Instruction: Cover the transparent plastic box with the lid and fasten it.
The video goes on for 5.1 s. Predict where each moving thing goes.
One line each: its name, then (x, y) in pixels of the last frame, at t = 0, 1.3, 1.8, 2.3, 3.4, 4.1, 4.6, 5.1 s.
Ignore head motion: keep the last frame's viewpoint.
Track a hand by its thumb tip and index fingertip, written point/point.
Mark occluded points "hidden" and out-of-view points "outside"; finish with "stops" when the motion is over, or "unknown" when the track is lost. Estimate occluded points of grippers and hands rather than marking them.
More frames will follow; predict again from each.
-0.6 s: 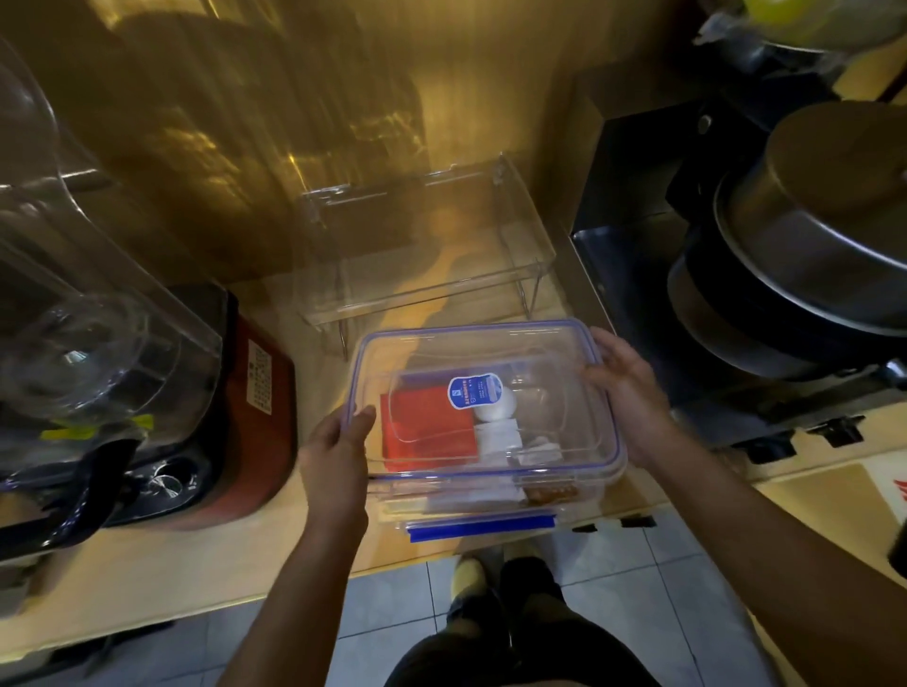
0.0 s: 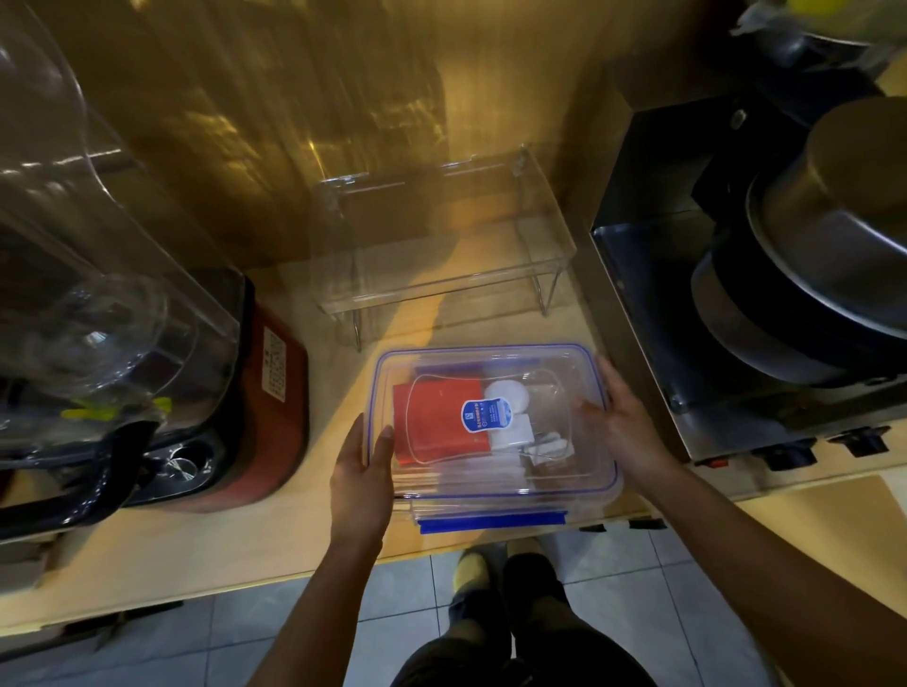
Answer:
clear lid with blue rim: (492, 421) (478, 377) (479, 385) (485, 384) (481, 397) stops
transparent plastic box with blue latches: (490, 439) (479, 392) (480, 398) (480, 405) stops
left hand: (385, 425)/(385, 406) (378, 396)/(375, 380) (383, 408)/(360, 376) (427, 363)/(400, 319) (426, 376)/(399, 331) (483, 494)/(490, 439) (470, 492)/(509, 436) (472, 492)/(469, 444)
right hand: (571, 395)/(589, 349) (550, 343)/(553, 322) (555, 351)/(553, 332) (528, 353)/(544, 303) (488, 335)/(499, 322) (484, 336)/(496, 309) (486, 335)/(499, 309) (488, 338)/(487, 306)

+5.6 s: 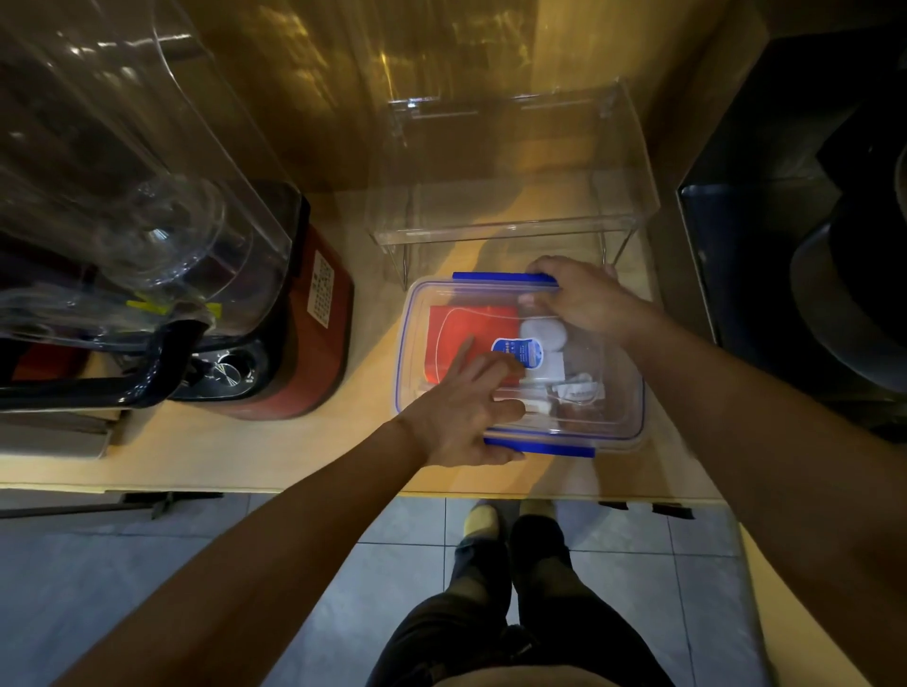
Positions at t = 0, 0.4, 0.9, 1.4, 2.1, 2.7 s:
clear lid with blue rim: (520, 360) (521, 361) (523, 356) (518, 355) (539, 302) (514, 33)
transparent plastic box with blue latches: (519, 368) (518, 368) (522, 363) (517, 365) (538, 347) (514, 87)
left hand: (509, 449)/(507, 413) (520, 443)/(523, 418) (535, 431)/(530, 402) (435, 343)/(406, 348) (386, 306)/(380, 316) (378, 73)/(367, 60)
right hand: (517, 291)/(522, 275) (520, 286)/(524, 267) (536, 288)/(540, 260) (609, 328)/(611, 332) (672, 275)/(663, 284) (642, 11)/(648, 10)

